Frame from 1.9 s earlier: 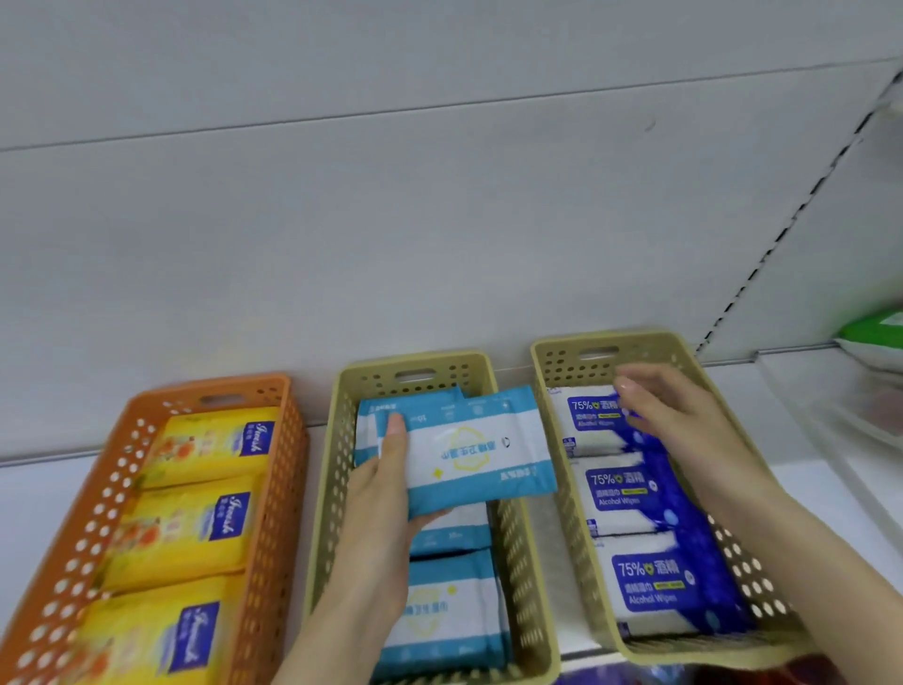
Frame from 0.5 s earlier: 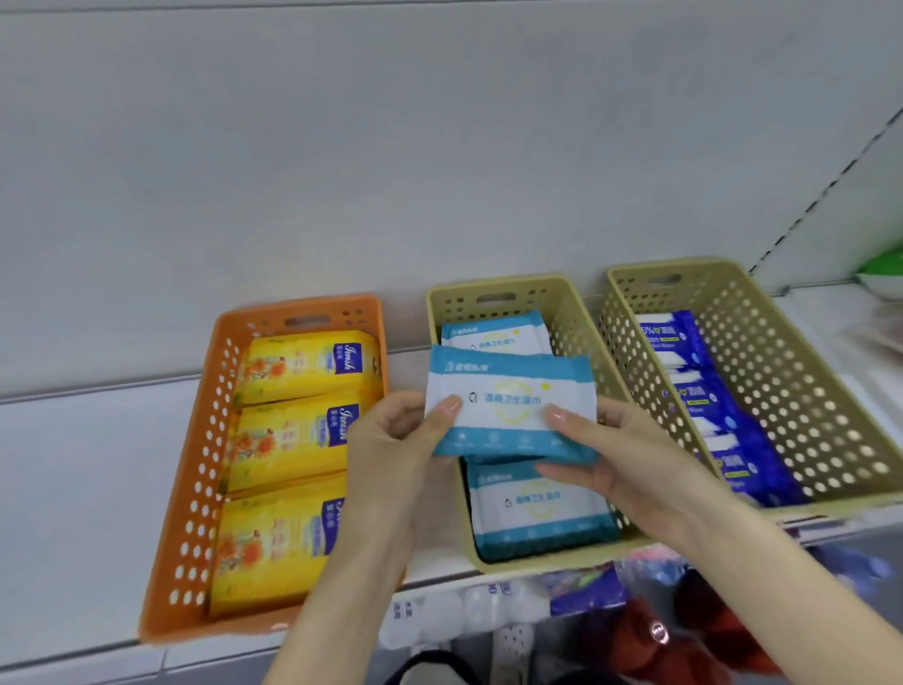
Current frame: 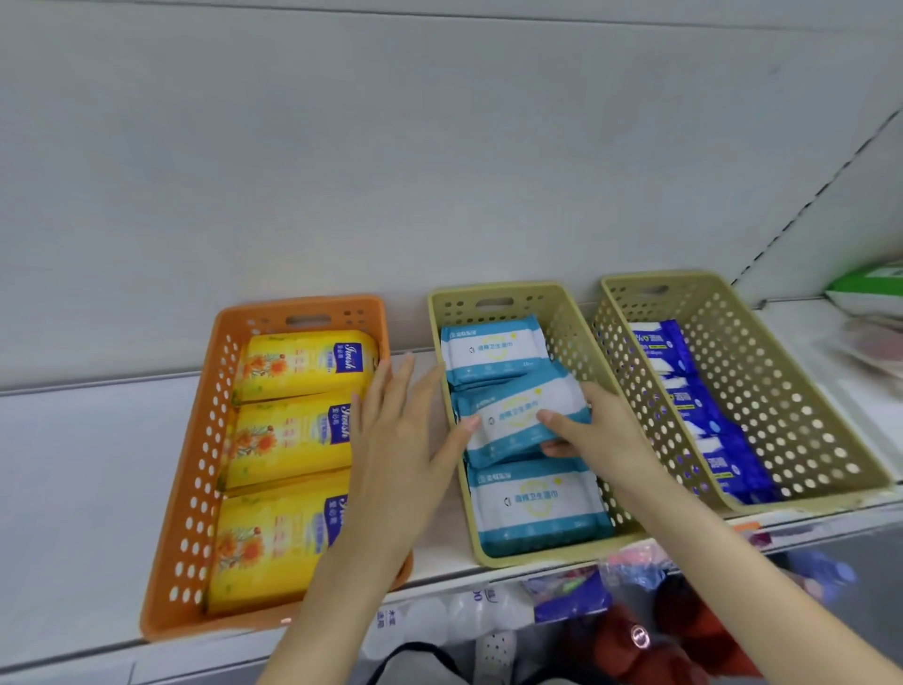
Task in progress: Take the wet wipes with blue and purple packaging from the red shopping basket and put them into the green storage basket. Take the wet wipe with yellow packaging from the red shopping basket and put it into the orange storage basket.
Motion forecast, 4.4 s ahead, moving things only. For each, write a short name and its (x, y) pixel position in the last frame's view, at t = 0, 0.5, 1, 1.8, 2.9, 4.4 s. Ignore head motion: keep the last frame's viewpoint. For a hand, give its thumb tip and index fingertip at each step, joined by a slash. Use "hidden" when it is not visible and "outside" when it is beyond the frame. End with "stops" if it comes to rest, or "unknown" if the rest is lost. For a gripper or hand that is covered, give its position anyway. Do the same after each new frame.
blue and white wet wipe pack: (519, 414) (508, 418) (489, 420) (525, 418) stops
left hand: (473, 410)/(441, 355) (477, 426)/(441, 360) (464, 411)/(442, 362) (174, 541)/(124, 473) unknown
right hand: (540, 411)/(545, 396) (524, 419)/(565, 401) (484, 435)/(489, 375) (245, 498)/(230, 405) outside outside

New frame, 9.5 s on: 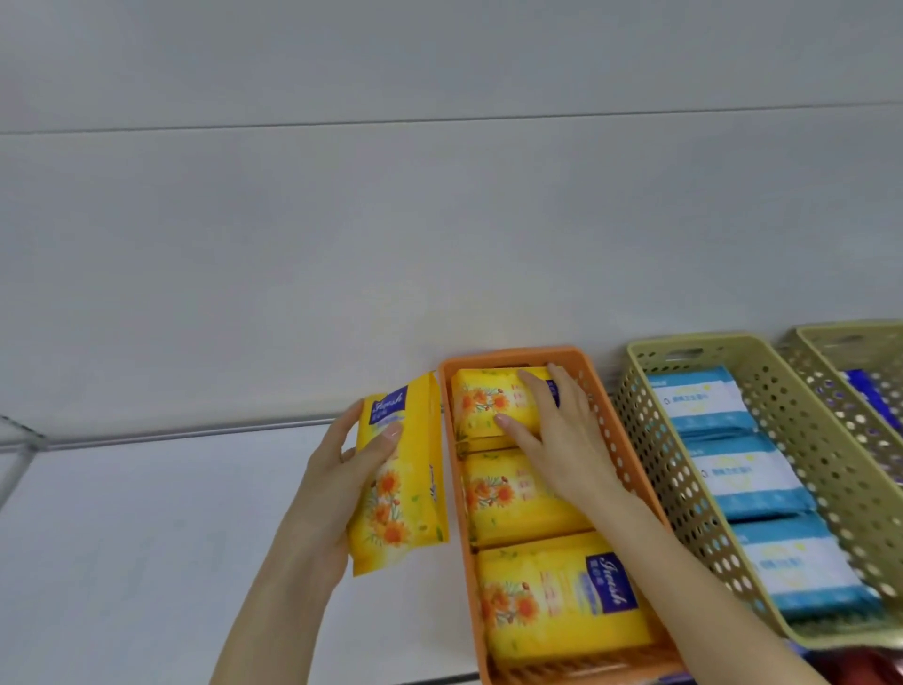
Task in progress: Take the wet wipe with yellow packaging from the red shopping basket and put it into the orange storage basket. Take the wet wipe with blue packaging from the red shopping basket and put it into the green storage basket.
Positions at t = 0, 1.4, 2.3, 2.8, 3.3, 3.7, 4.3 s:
yellow floral wet wipe pack: (399, 472) (535, 481) (530, 483) (525, 489) (537, 506) (537, 506) hidden
left hand: (401, 430)/(382, 395) (493, 489)/(449, 441) (502, 482)/(475, 456) (510, 492)/(472, 458) (469, 474)/(424, 447) outside outside
right hand: (501, 415)/(521, 368) (577, 448)/(597, 483) (568, 452)/(602, 487) (548, 478)/(572, 437) (545, 480)/(555, 429) outside/(189, 585) outside

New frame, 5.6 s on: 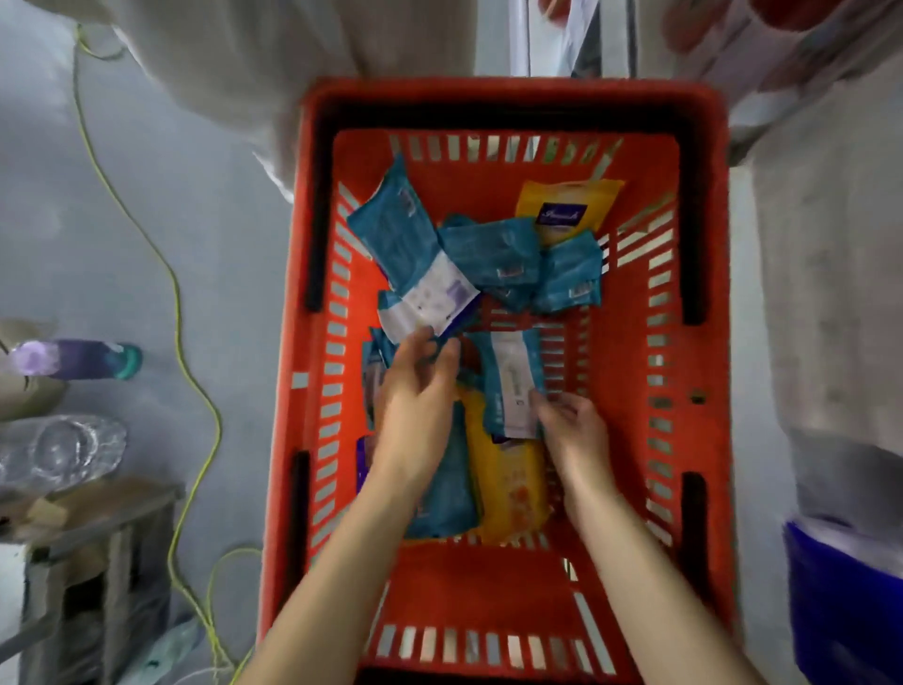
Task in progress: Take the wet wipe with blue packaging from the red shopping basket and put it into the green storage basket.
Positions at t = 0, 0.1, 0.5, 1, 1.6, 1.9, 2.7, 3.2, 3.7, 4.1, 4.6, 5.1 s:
blue and white wet wipe pack: (511, 383) (511, 381) (519, 378) (543, 389) (535, 460) hidden hidden hidden hidden hidden hidden hidden
blue and white wet wipe pack: hidden hidden hidden (496, 324) (447, 424) outside hidden hidden hidden hidden hidden hidden
left hand: (450, 338)/(437, 320) (465, 302)/(448, 286) (488, 223)/(474, 209) (488, 286)/(468, 292) (436, 382)/(459, 348) outside unknown
right hand: (528, 391)/(546, 393) (525, 382)/(542, 383) (524, 386)/(537, 382) (550, 396)/(565, 384) (578, 418)/(564, 407) outside unknown

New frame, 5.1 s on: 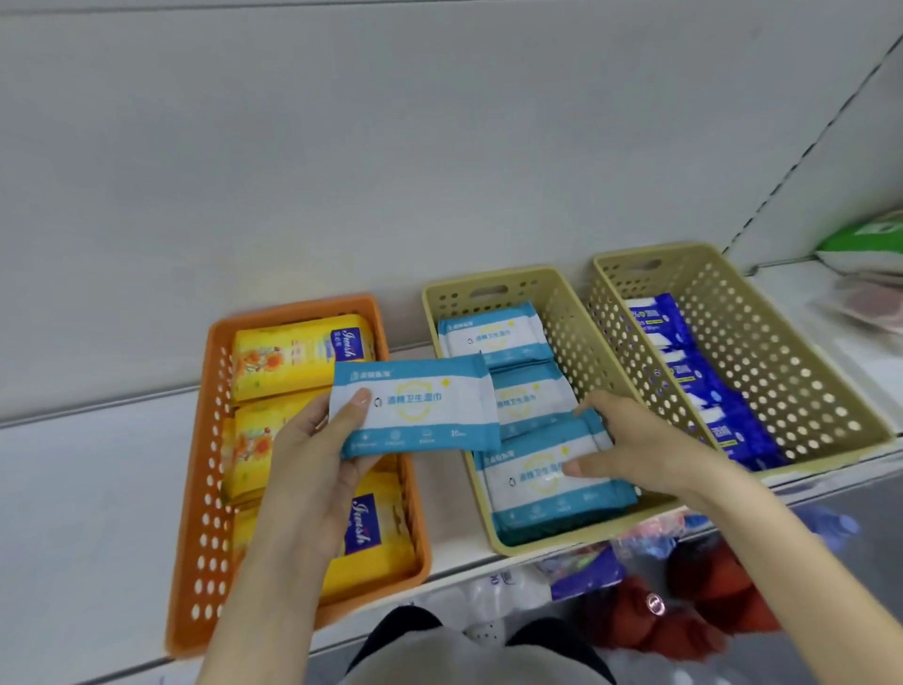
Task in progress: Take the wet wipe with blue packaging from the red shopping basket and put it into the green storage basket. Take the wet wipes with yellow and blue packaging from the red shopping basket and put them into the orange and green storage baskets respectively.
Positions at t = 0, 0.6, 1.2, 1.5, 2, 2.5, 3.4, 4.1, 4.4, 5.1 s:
blue and white wet wipe pack: (415, 405) (426, 392) (432, 397) (483, 391) (527, 328) (498, 328) (487, 331) (425, 448) hidden hidden
left hand: (367, 392)/(370, 381) (373, 381)/(374, 370) (382, 381)/(380, 369) (422, 376)/(429, 365) (431, 369)/(399, 335) (474, 392)/(419, 331) (472, 388)/(414, 335) outside outside unknown
right hand: (559, 468)/(564, 425) (551, 460)/(557, 409) (534, 456)/(524, 429) (518, 395)/(497, 390) (541, 330)/(544, 330) (516, 332)/(520, 334) (474, 340)/(477, 308) (142, 613)/(153, 528) outside outside

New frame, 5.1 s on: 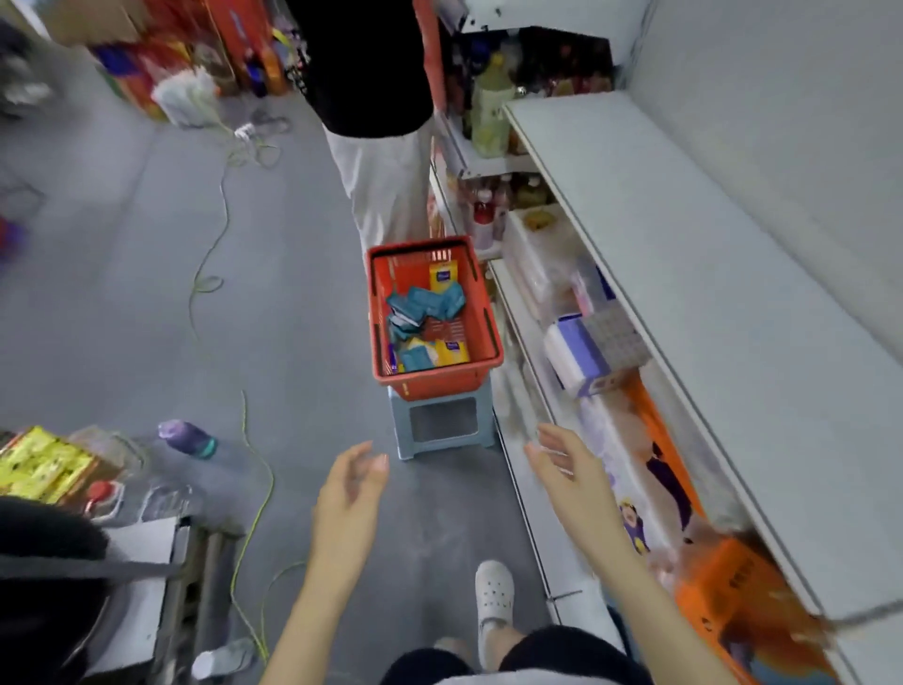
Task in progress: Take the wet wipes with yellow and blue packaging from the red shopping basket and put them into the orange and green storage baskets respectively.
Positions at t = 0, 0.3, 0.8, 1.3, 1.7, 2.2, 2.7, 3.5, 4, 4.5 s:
blue wet wipe pack with barcode: (415, 359) (415, 359) (415, 359) (416, 355) (419, 362) (421, 365) (407, 299) (387, 389) outside hidden
yellow floral wet wipe pack: (451, 352) (451, 352) (451, 352) (449, 353) (452, 358) (445, 359) (445, 293) (459, 421) outside hidden
left hand: (386, 456)/(380, 446) (371, 392)/(371, 383) (401, 317)/(401, 317) (417, 341)/(408, 348) (415, 354)/(402, 352) (420, 354)/(413, 356) (405, 284)/(414, 285) (397, 394)/(422, 386) outside unknown
right hand: (526, 449)/(528, 430) (473, 348)/(477, 333) (446, 320)/(454, 320) (444, 344)/(456, 344) (443, 349)/(458, 352) (439, 352)/(454, 350) (447, 283)/(446, 286) (468, 410)/(516, 393) outside unknown

